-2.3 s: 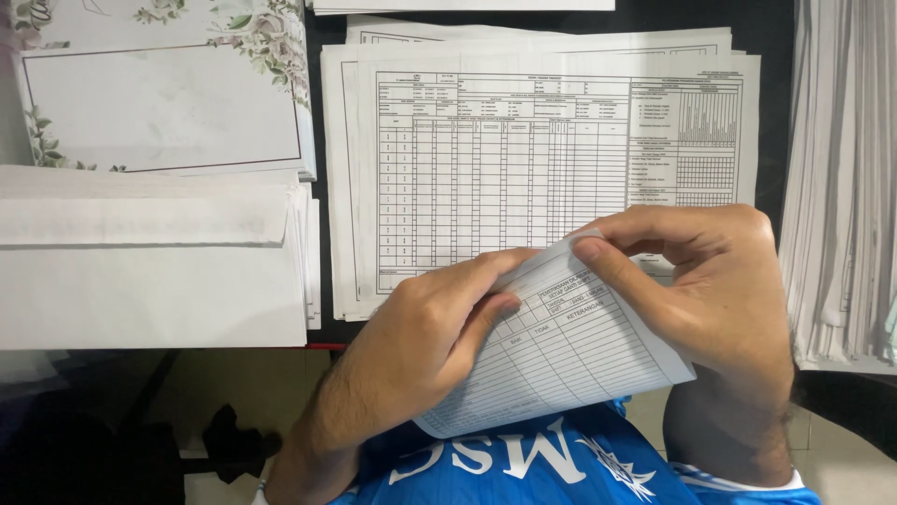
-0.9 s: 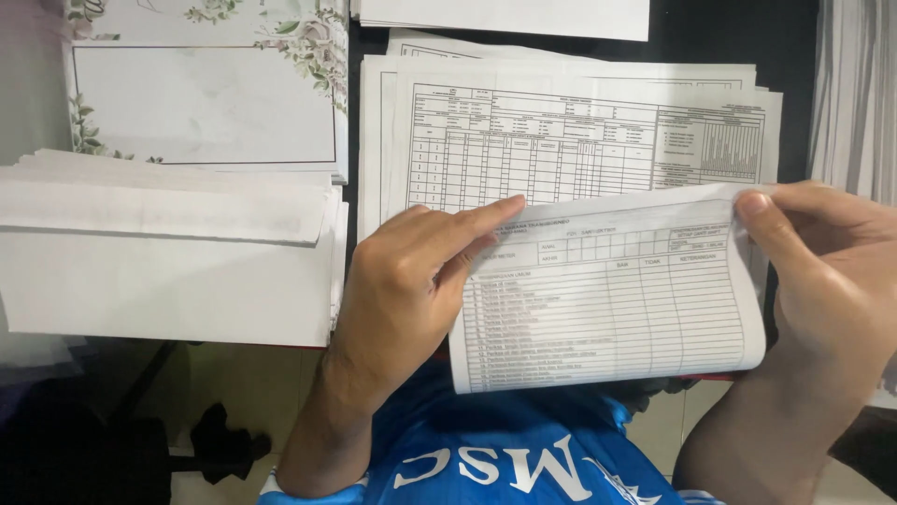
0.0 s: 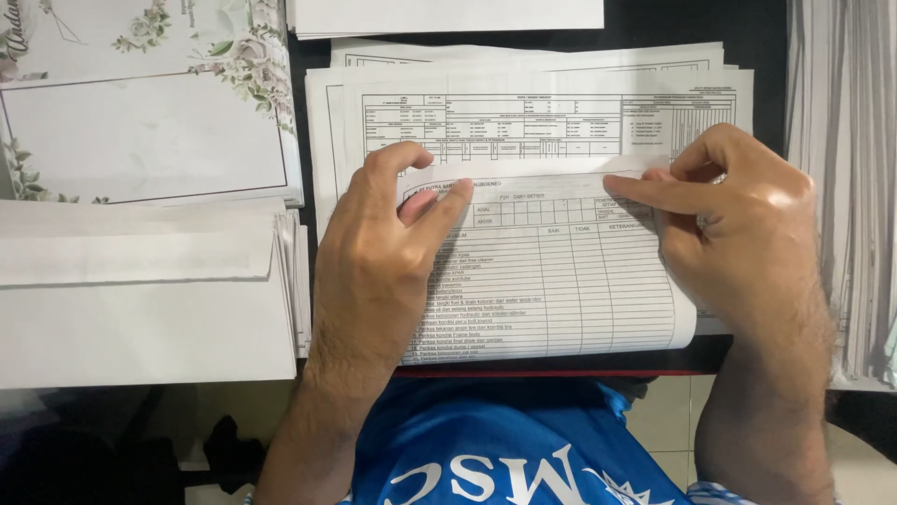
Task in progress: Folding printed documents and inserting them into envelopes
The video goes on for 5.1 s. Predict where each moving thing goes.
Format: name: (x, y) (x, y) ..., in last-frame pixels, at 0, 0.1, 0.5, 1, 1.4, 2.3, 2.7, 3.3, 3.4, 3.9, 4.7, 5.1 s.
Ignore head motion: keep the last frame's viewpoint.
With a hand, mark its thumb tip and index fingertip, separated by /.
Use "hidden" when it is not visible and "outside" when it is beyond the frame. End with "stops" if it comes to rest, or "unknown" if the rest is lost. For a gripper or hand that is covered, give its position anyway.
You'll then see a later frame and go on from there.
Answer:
printed checklist form sheet: (547, 260) (548, 253) (543, 248) (530, 245) (513, 246) (526, 253) stops
left hand: (436, 195)/(457, 177) (435, 188)/(454, 171) (442, 186)/(451, 166) (457, 235)/(463, 178) (494, 277)/(504, 209) (508, 274)/(507, 195) (510, 279)/(507, 194) (505, 277)/(506, 192) (514, 266)/(506, 191) (508, 269)/(510, 190) (514, 273)/(510, 192) (513, 279)/(509, 194)
right hand: (653, 177)/(619, 174) (649, 174)/(619, 167) (634, 177)/(611, 166) (588, 228)/(599, 175) (510, 268)/(529, 175) (502, 271)/(529, 177) (504, 275)/(520, 178) (512, 273)/(520, 180) (513, 271)/(520, 179) (509, 273)/(520, 181) (526, 275)/(524, 188) (507, 276)/(522, 186)

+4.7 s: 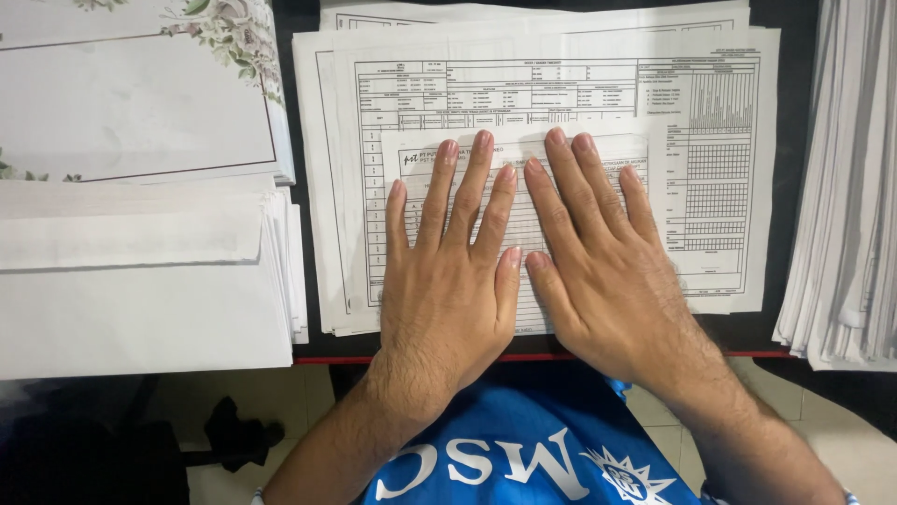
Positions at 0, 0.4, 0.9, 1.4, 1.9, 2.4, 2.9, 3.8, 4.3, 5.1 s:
left hand: (518, 251)/(513, 164) (516, 257)/(512, 166) (528, 259)/(512, 162) (515, 265)/(480, 160) (516, 271)/(484, 161) (515, 271)/(485, 156) (493, 265)/(449, 155) (487, 267)/(450, 165) (484, 279)/(451, 167) (414, 339)/(483, 197)
right hand: (531, 253)/(529, 160) (510, 254)/(527, 157) (513, 268)/(538, 160) (553, 266)/(601, 151) (516, 253)/(549, 140) (534, 261)/(593, 135) (535, 263)/(581, 133) (493, 260)/(476, 171) (501, 298)/(528, 170) (482, 330)/(518, 180)

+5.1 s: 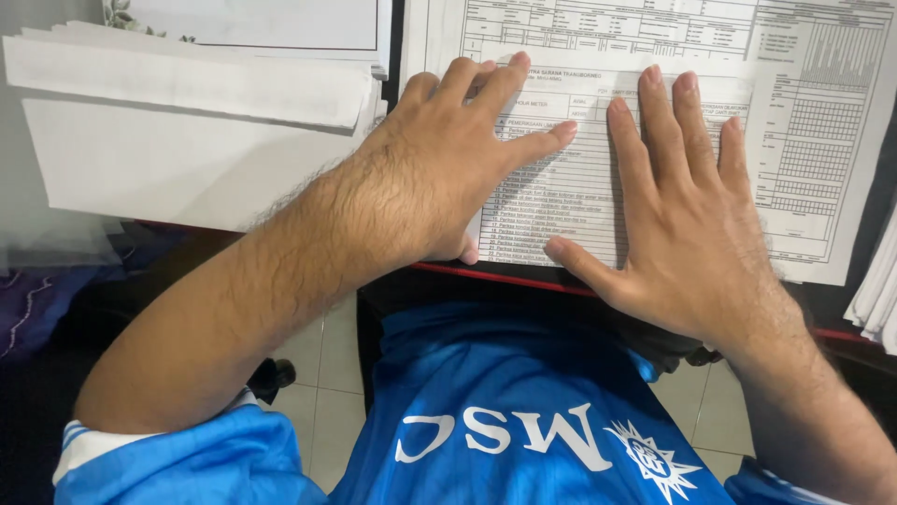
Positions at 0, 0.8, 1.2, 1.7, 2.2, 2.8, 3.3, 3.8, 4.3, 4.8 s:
printed checklist form sheet: (605, 166) (587, 165) (601, 167) (609, 165) (608, 166) (614, 164) (632, 140) (638, 63) (655, 68) (626, 69)
left hand: (467, 264)/(567, 124) (461, 264)/(564, 121) (454, 266)/(562, 124) (459, 265)/(565, 120) (459, 258)/(569, 121) (532, 200)/(555, 64) (551, 89)/outside (535, 44)/(563, 51) (552, 132)/(588, 101) (656, 196)/(667, 131)
right hand: (549, 248)/(616, 96) (566, 268)/(622, 92) (697, 282)/(754, 105) (723, 281)/(766, 114) (726, 284)/(763, 111) (721, 288)/(764, 109) (725, 279)/(778, 103) (768, 156)/outside (786, 141)/(797, 112) (817, 176)/(773, 137)

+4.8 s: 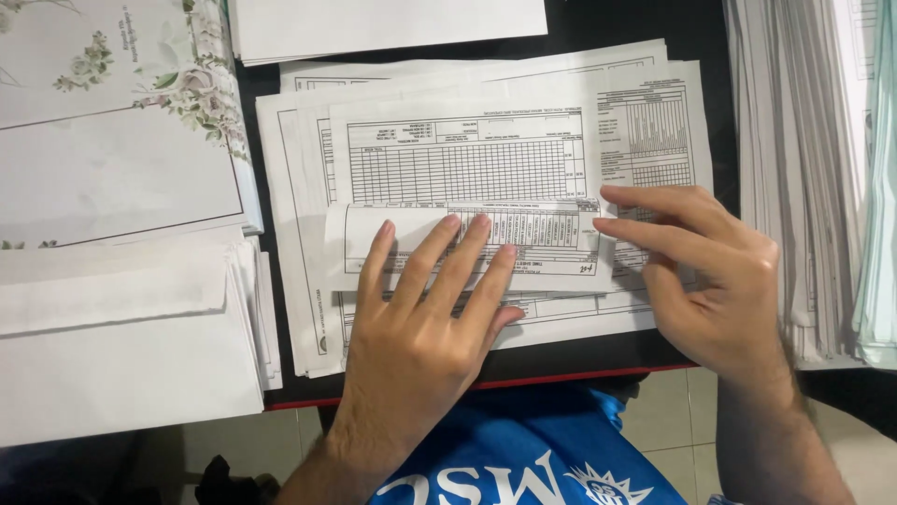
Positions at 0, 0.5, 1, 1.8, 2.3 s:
left hand: (522, 301)/(509, 248) (530, 290)/(546, 274) (534, 290)/(541, 279) (530, 294)/(542, 281) (517, 295)/(520, 287)
right hand: (652, 252)/(606, 226) (583, 258)/(583, 226) (587, 259)/(584, 227) (580, 268)/(578, 231) (576, 265)/(574, 231)

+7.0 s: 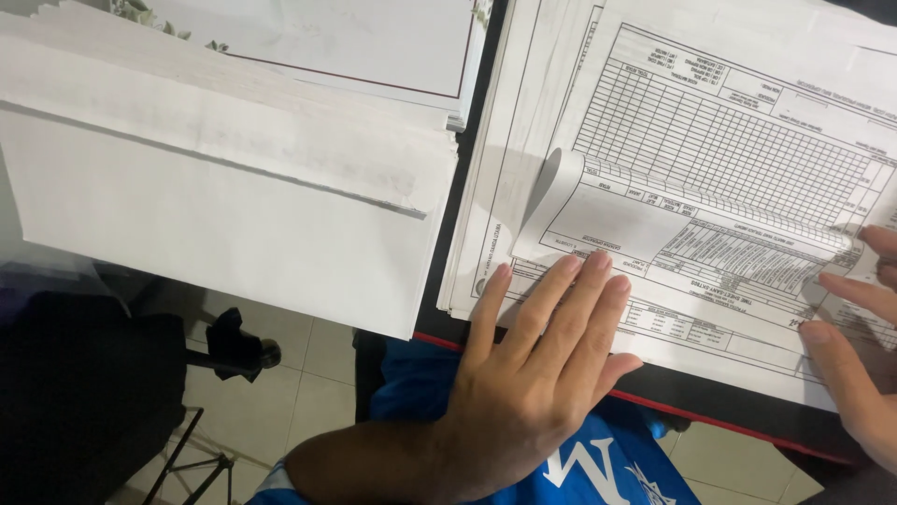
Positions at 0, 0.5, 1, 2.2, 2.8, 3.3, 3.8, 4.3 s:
printed checklist form sheet: (708, 175) (707, 176) (718, 178) (731, 181) (725, 182) stops

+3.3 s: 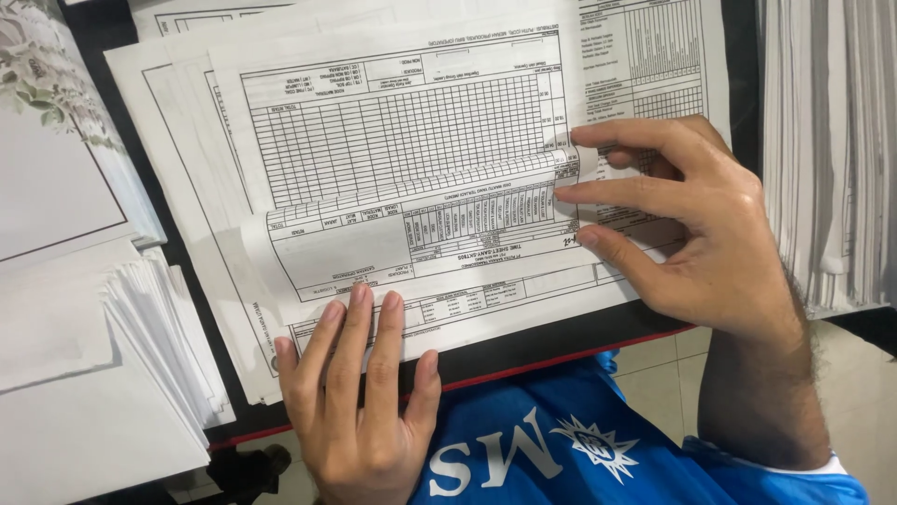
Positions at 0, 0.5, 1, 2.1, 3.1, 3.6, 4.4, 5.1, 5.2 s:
left hand: (430, 352)/(395, 299) (431, 350)/(396, 299) (419, 353)/(387, 301) (498, 381)/(445, 279) (500, 366)/(441, 279) (497, 370)/(444, 278) (496, 363)/(450, 276) (486, 356)/(446, 279) (486, 357)/(449, 279)
right hand: (574, 227)/(564, 198) (571, 227)/(561, 195) (581, 224)/(570, 182) (621, 237)/(528, 245) (585, 301)/(537, 278) (588, 261)/(520, 245) (601, 285)/(546, 210) (480, 287)/(410, 211) (493, 273)/(427, 197)

